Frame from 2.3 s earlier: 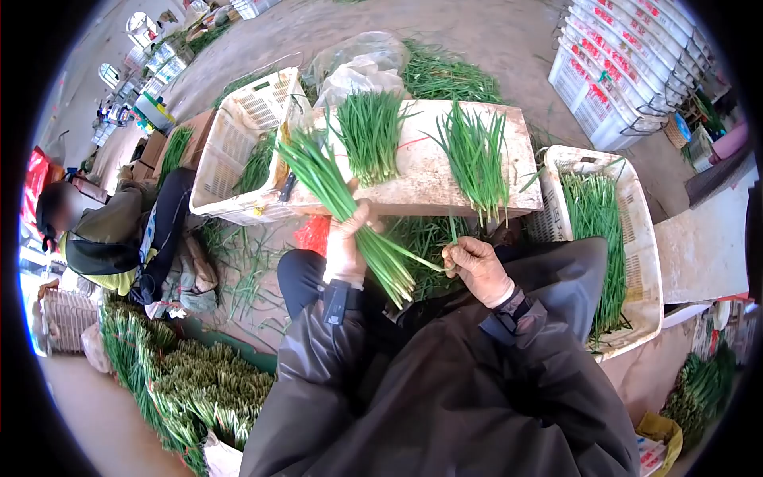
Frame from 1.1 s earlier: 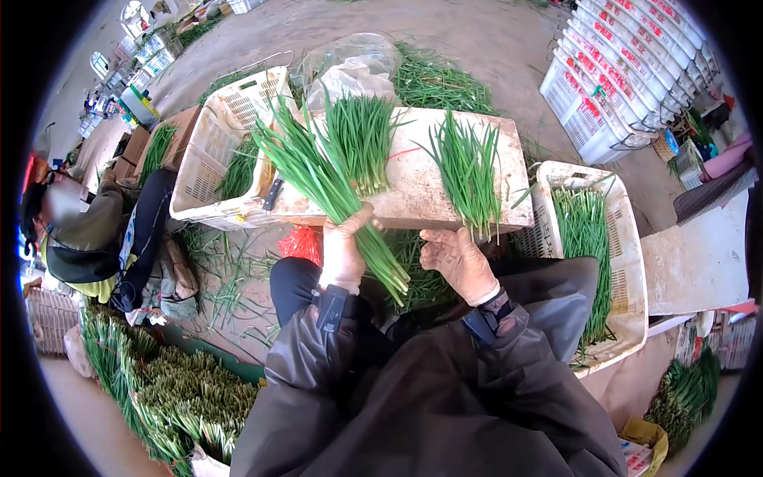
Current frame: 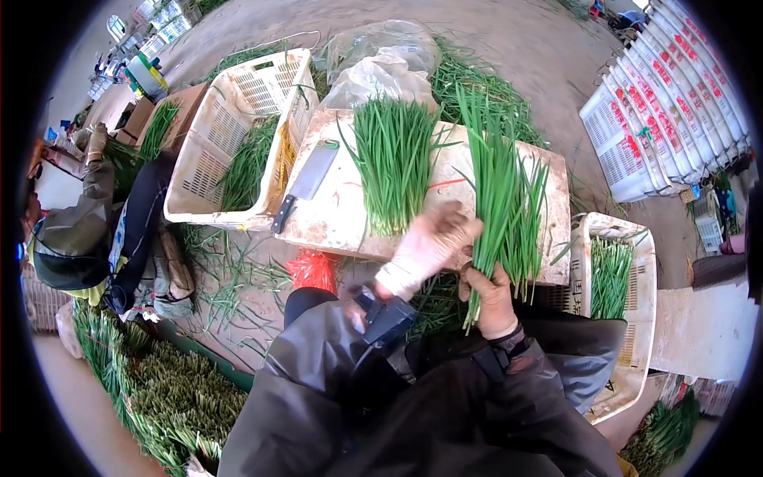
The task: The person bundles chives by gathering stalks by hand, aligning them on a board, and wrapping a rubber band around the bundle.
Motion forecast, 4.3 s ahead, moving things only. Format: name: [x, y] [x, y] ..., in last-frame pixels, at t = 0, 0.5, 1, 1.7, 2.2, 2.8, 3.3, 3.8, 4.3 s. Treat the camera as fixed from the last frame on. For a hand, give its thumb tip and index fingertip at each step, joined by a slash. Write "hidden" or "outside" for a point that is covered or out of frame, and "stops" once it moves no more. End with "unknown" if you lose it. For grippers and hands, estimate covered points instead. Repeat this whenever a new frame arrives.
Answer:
small bunch of chives: [494, 209] [487, 180] [453, 149] [406, 158] hidden hidden hidden hidden hidden
loose bunch of chives: [526, 233] [526, 233] [526, 233] [526, 233] [526, 233] [526, 233] [526, 233] [526, 233] [511, 211]
large bundle of chives: [392, 167] [392, 167] [394, 161] [388, 164] [391, 159] [395, 160] [397, 153] [396, 151] [392, 160]
left hand: [477, 228]/[461, 203] [411, 189]/[356, 159] [391, 187]/[361, 161] [379, 182]/[357, 170] [396, 177]/[370, 167] [413, 192]/[367, 162] [412, 200]/[370, 162] [424, 192]/[376, 157] [413, 202]/[361, 172]
right hand: [467, 271]/[468, 257] [468, 213]/[468, 203] [433, 180]/[435, 176] [403, 171]/[417, 176] [398, 180]/[407, 172] [424, 173]/[421, 176] [408, 227]/[408, 214] [543, 269]/[549, 274] [509, 270]/[536, 256]

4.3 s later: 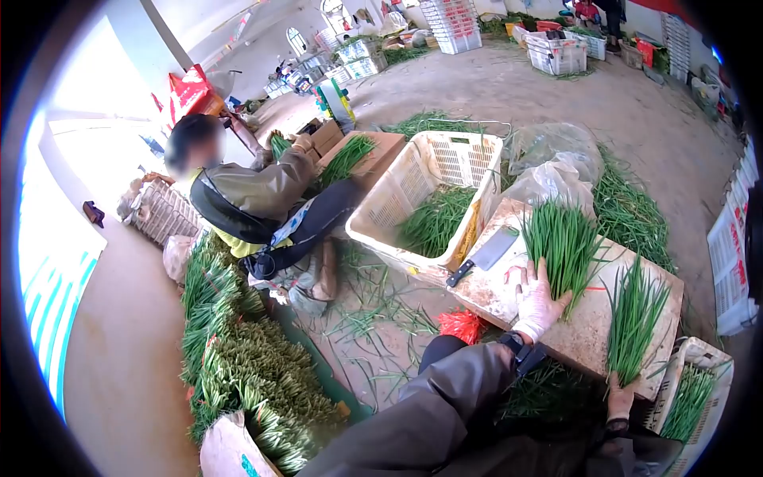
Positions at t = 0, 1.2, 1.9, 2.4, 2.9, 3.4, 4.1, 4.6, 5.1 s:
loose bunch of chives: [632, 324] [617, 347] [619, 350] [614, 361] [603, 359] [590, 357] [648, 346] [622, 304] [617, 291]
left hand: [568, 293]/[538, 260] [600, 381]/[597, 374] [583, 364]/[588, 363] [582, 394]/[585, 392] [585, 401]/[583, 404] [574, 396]/[574, 402] [592, 426]/[603, 406] [617, 341]/[623, 332] [615, 337]/[622, 322]
right hand: [614, 376]/[638, 370] [580, 403]/[590, 404] [605, 396]/[593, 397] [592, 397]/[585, 401] [572, 411]/[580, 406] [588, 396]/[578, 399] [619, 378]/[623, 360] [617, 347]/[629, 322] [618, 332]/[625, 316]

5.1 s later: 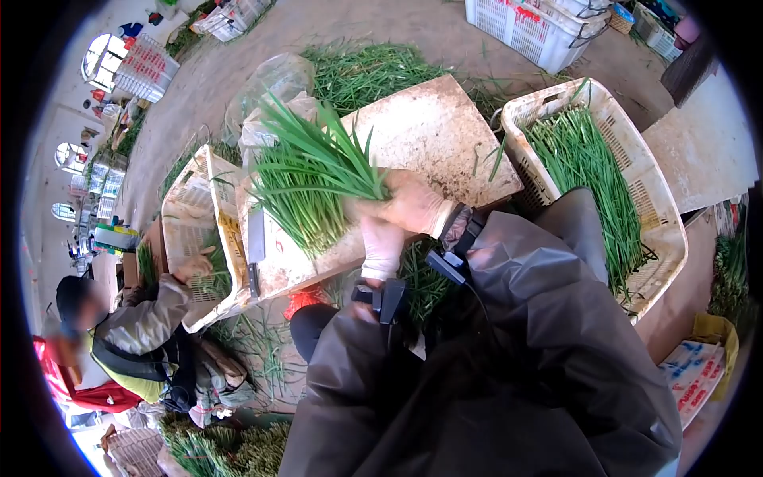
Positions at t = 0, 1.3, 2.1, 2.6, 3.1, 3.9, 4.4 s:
loose bunch of chives: [343, 167] [349, 218] [330, 218] [343, 216] [360, 212] [355, 208] [383, 212]
left hand: [386, 200]/[383, 180] [373, 230]/[379, 195] [344, 213]/[345, 201] [362, 214]/[375, 203] [370, 211]/[391, 202] [385, 214]/[381, 204] [383, 231]/[389, 216]
right hand: [362, 207]/[360, 183] [423, 244]/[424, 238] [428, 258]/[436, 270] [393, 260]/[389, 233] [395, 230]/[397, 222] [412, 267]/[421, 235] [421, 249]/[412, 241]

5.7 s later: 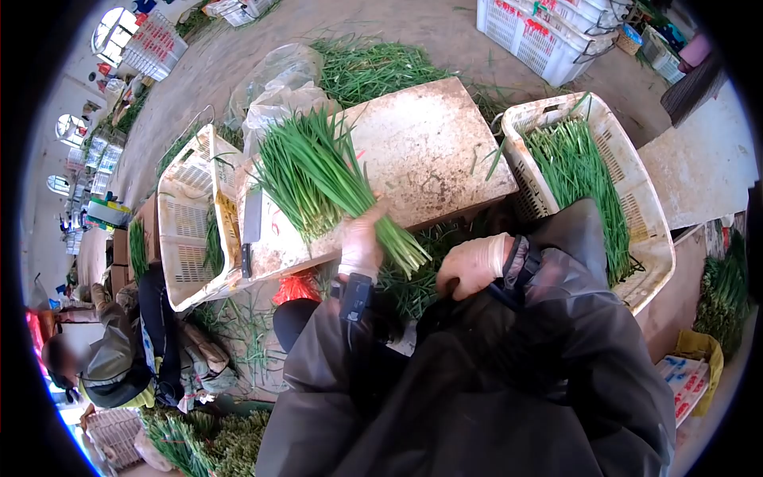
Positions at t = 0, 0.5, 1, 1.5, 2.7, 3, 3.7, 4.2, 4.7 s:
loose bunch of chives: [354, 194] [350, 196] [353, 198] [353, 187] [329, 185] [323, 181] [359, 149] [378, 186] [346, 200]
left hand: [385, 202]/[377, 194] [388, 198]/[375, 191] [384, 204]/[373, 187] [394, 206]/[381, 188] [368, 200]/[351, 183] [366, 197]/[351, 182] [404, 194]/[402, 180] [416, 210]/[414, 200] [358, 191]/[356, 175]
right hand: [451, 289]/[449, 287] [409, 259]/[414, 240] [425, 232]/[419, 216] [428, 241]/[430, 236] [408, 260]/[400, 250] [443, 239]/[428, 219] [407, 244]/[404, 245] [419, 247]/[428, 232] [416, 212]/[422, 219]

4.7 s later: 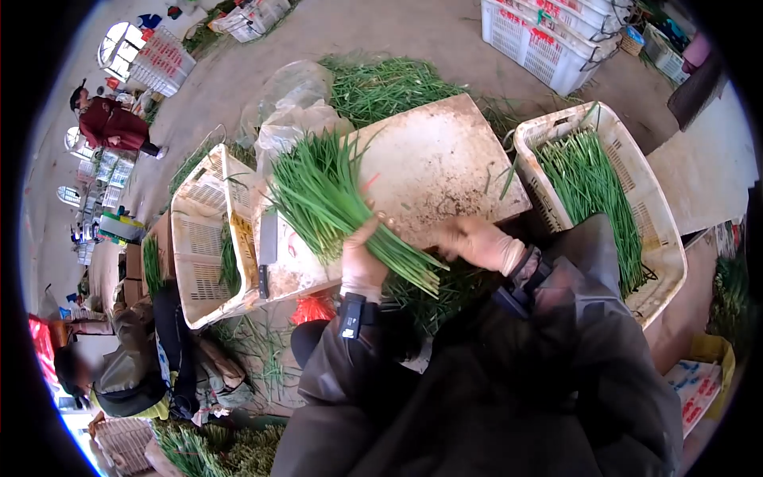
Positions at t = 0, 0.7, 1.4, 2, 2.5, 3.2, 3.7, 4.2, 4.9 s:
loose bunch of chives: [364, 227] [355, 230] [345, 231] [379, 208] [400, 174] [383, 167] [375, 161] [351, 161] [325, 183]
left hand: [375, 218]/[372, 201] [370, 224]/[368, 205] [364, 222]/[358, 205] [403, 217]/[400, 210] [299, 213]/[291, 205] [319, 232]/[317, 236] [291, 225]/[288, 233] [317, 215]/[297, 219] [328, 220]/[291, 215]
right hand: [434, 238]/[439, 244] [431, 280]/[434, 278] [432, 277]/[438, 270] [410, 276]/[410, 244] [401, 206]/[402, 205] [386, 200]/[384, 197] [377, 192]/[379, 192] [351, 197]/[353, 191] [328, 220]/[329, 207]

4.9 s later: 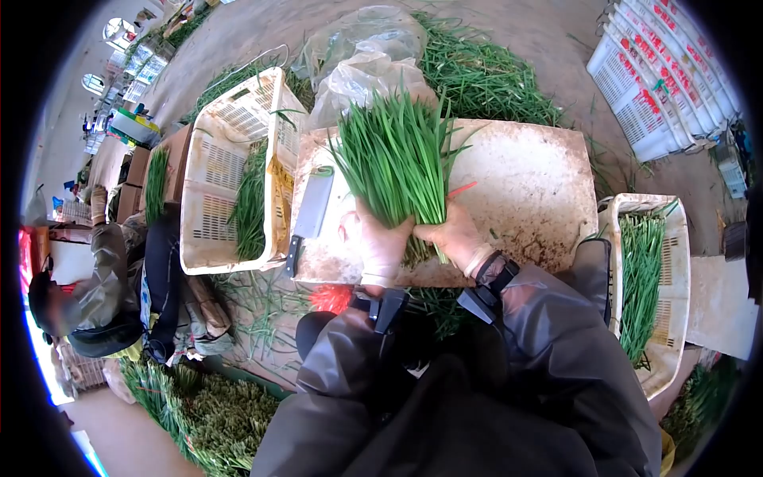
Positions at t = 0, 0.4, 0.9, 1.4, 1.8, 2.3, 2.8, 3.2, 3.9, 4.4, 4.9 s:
loose bunch of chives: [426, 179] [505, 117] [530, 130] [422, 177] hidden hidden hidden hidden hidden hidden hidden
large bundle of chives: [384, 179] [396, 174] [400, 173] [400, 175] [402, 173] [410, 169] [413, 174] [408, 174] [408, 173] [415, 173] [414, 180]
left hand: [408, 220]/[362, 196] [411, 221]/[360, 195] [415, 221]/[360, 186] [406, 215]/[362, 189] [424, 211]/[371, 188] [436, 222]/[372, 185] [427, 223]/[369, 186] [429, 227]/[376, 189] [424, 226]/[372, 185] [427, 230]/[379, 186] [428, 231]/[383, 188]
right hand: [416, 228]/[419, 209] [489, 160]/[495, 149] [508, 155]/[516, 149] [417, 214]/[428, 194] [422, 210]/[423, 208] [435, 200]/[434, 198] [443, 217]/[440, 210] [423, 222]/[422, 216] [429, 238]/[420, 224] [454, 212]/[453, 205] [471, 222]/[471, 216]

